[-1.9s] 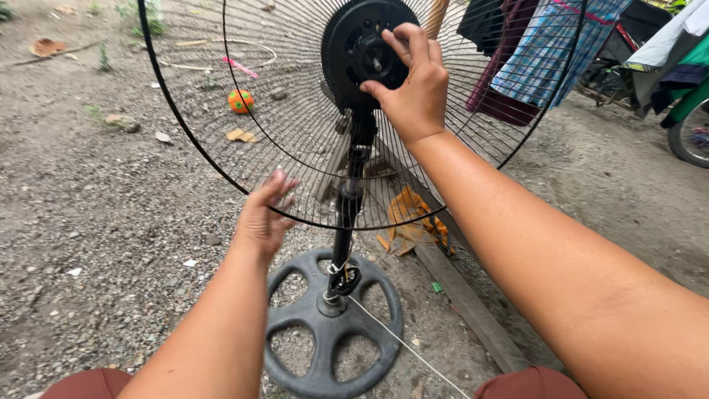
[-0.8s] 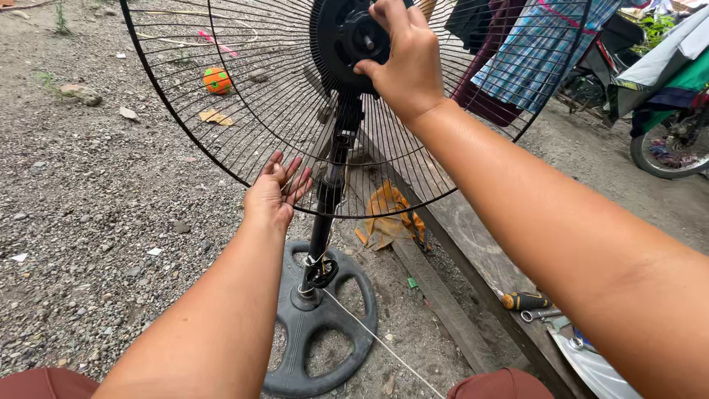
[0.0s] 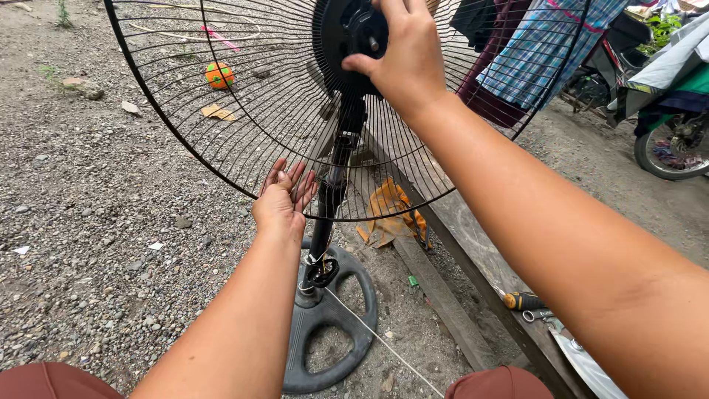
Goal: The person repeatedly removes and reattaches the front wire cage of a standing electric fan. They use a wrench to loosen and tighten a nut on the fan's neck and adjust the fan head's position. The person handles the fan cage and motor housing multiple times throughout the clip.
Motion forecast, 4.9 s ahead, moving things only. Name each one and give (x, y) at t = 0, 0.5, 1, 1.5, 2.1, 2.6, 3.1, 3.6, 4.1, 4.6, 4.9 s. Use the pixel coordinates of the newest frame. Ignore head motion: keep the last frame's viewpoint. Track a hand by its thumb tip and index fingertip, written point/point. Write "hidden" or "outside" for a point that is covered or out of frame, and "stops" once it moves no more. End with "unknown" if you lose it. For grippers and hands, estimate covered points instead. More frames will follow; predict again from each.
black wire fan cage: (361, 49) (365, 50) (365, 46) (365, 49) (362, 56) (355, 58) (359, 53) (365, 51) (456, 53) (556, 89) (531, 128)
black plastic locking ring: (369, 35) (378, 40) (378, 41) (439, 182) (516, 275) (511, 270) stops
black motor head of the standing fan: (338, 42) (338, 42) (338, 42) (338, 42) (338, 42) (338, 42) (338, 42) (338, 42) (338, 42) (368, 38) (367, 41)
left hand: (281, 171)/(286, 160) (280, 167)/(284, 157) (276, 172)/(280, 164) (304, 194)/(294, 195) (345, 219)/(333, 206) (208, 136)/(217, 127) (221, 133)/(226, 120) (218, 150)/(232, 138) (260, 151)/(256, 130) outside outside
right hand: (349, 65)/(377, 6) (363, 68)/(382, 12) (376, 61)/(389, 15) (429, 189)/(456, 187) (511, 279)/(536, 273) (450, 185)/(446, 173) (453, 161)/(449, 156) (459, 170)/(453, 161) (525, 211)/(515, 188) (568, 244)/(553, 223) (536, 227)/(525, 221)

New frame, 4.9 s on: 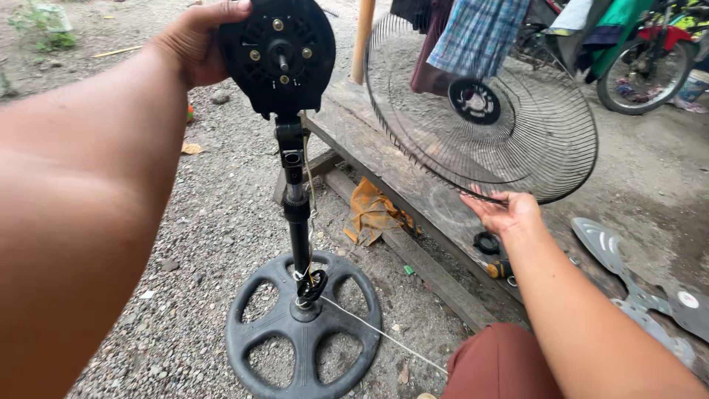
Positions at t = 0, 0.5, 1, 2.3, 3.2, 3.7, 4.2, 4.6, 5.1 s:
black wire fan cage: (474, 102) (444, 167) stops
large silver combination wrench: (590, 307) (590, 307) (590, 307) (590, 307) (590, 307) (590, 307) (542, 272) (500, 241) (440, 197)
black motor head of the standing fan: (278, 53) (287, 66) (284, 66) (290, 61) (283, 61) stops
left hand: (245, 9)/(272, 7) (200, 23)/(278, 44) (217, 22)/(289, 49) (215, 24)/(271, 83) (396, 208)/(397, 222) (461, 222)/(458, 230) (462, 221)/(463, 229) (459, 221)/(460, 228) (448, 176)/(454, 181)
right hand: (497, 197)/(486, 193) (465, 223)/(452, 225) (321, 90)/(347, 29) (318, 49)/(320, 42) (484, 244)/(478, 249) (517, 262)/(519, 262) (549, 292)/(567, 287) (598, 279)/(617, 280) (501, 217)/(496, 206)

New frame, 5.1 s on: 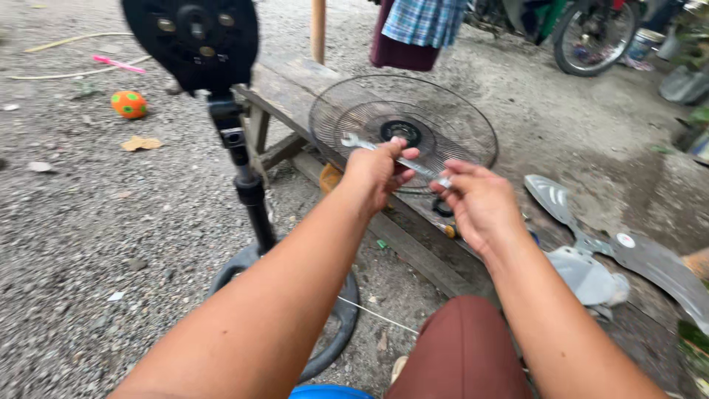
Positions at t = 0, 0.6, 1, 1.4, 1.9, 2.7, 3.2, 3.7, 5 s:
large silver combination wrench: (397, 160) (270, 136) (257, 133) (248, 125) (247, 130) (269, 157) (258, 163) (268, 143) (245, 148)
black motor head of the standing fan: (193, 31) (193, 31) (193, 31) (193, 31) (193, 31) (193, 31) (193, 31) (206, 25) (213, 22)
left hand: (399, 137)/(407, 141) (241, 114)/(219, 128) (228, 94)/(228, 108) (230, 93)/(232, 106) (233, 94)/(235, 104) (230, 95)/(229, 106) (220, 79)/(217, 71) (172, 52)/(230, 73) (223, 74)/(252, 95)
right hand: (450, 172)/(446, 162) (273, 147)/(272, 144) (258, 148)/(265, 135) (243, 140)/(242, 147) (242, 136)/(241, 140) (265, 170)/(258, 160) (250, 167)/(249, 170) (259, 142)/(263, 148) (233, 132)/(234, 143)

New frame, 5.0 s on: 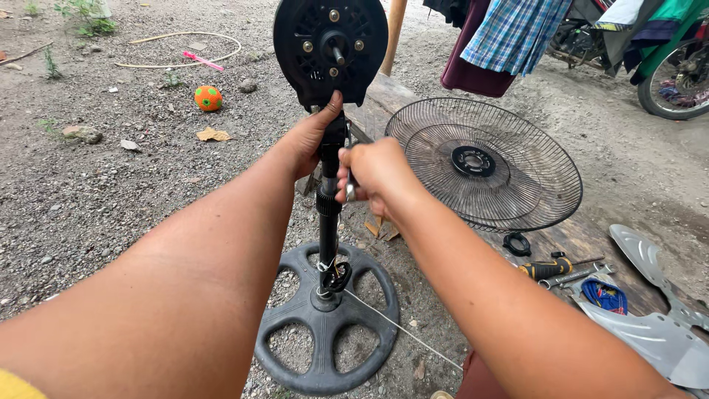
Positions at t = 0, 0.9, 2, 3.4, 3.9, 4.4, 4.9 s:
large silver combination wrench: (349, 168) (360, 191) (350, 173) (351, 166) (351, 170) (355, 172) (347, 186)
right hand: (341, 152)/(338, 162) (349, 196)/(348, 209) (345, 190)/(343, 196) (345, 153)/(344, 161) (343, 178)/(341, 177) (347, 178)/(341, 184) (335, 177)/(337, 190)

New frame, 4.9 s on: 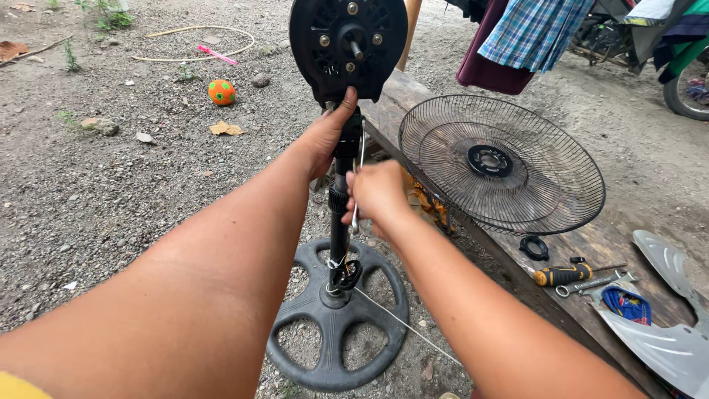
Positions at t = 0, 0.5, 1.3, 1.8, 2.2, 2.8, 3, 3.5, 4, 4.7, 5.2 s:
black wire fan cage: (490, 161) (490, 161) (490, 161) (490, 161) (490, 161) (490, 161) (490, 161) (490, 161) (628, 131) (350, 26) (348, 30)
large silver combination wrench: (359, 183) (379, 170) (394, 5) (394, 26) (411, 40) (584, 205) (619, 272) (613, 282) (620, 280) stops
left hand: (353, 89)/(356, 102) (344, 99)/(352, 111) outside/(332, 4) outside/(342, 31) (299, 0)/(297, 23) (439, 209)/(428, 228) (473, 208)/(456, 224) (462, 207)/(461, 217) (507, 170)/(495, 173) (217, 136)/(222, 132) (234, 149)/(234, 142)
right hand: (346, 173)/(349, 187) (379, 178)/(378, 173) outside/(356, 6) outside/(353, 28) outside/(374, 29) (581, 203)/(569, 206) (617, 264)/(613, 266) (626, 273)/(634, 272) (691, 203)/(644, 200) (443, 166)/(455, 135) (442, 165)/(447, 137)

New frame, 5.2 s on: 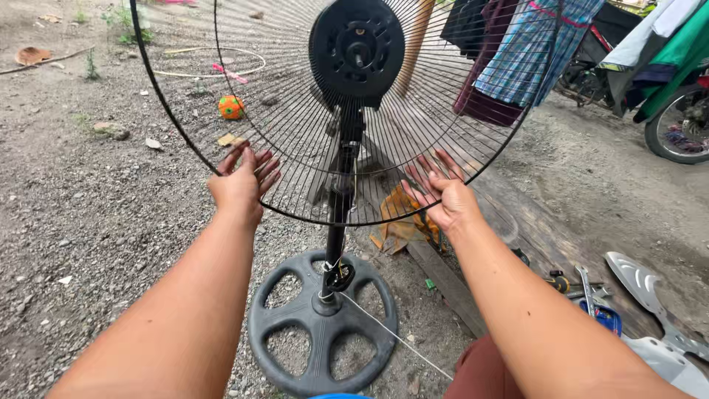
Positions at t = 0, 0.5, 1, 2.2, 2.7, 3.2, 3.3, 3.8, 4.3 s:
black wire fan cage: (357, 53) (359, 57) (360, 58) (358, 57) (358, 56) (361, 62) (364, 62) (395, 64) (485, 94)
black motor head of the standing fan: (357, 47) (357, 47) (357, 47) (357, 47) (357, 47) (357, 47) (357, 47) (357, 47) (364, 61)
left hand: (248, 148)/(248, 142) (255, 154)/(258, 152) (256, 153)/(260, 152) (258, 157)/(264, 164) (256, 153)/(265, 159) (219, 139)/(222, 140) (211, 122)/(220, 127) (208, 80)/(225, 95) (338, 71)/(324, 66)
right hand: (432, 176)/(438, 151) (433, 170)/(432, 158) (430, 170)/(429, 158) (434, 165)/(434, 160) (433, 165)/(435, 160) (445, 167)/(444, 162) (446, 170)/(447, 164) (454, 195)/(446, 195) (494, 226)/(477, 219)

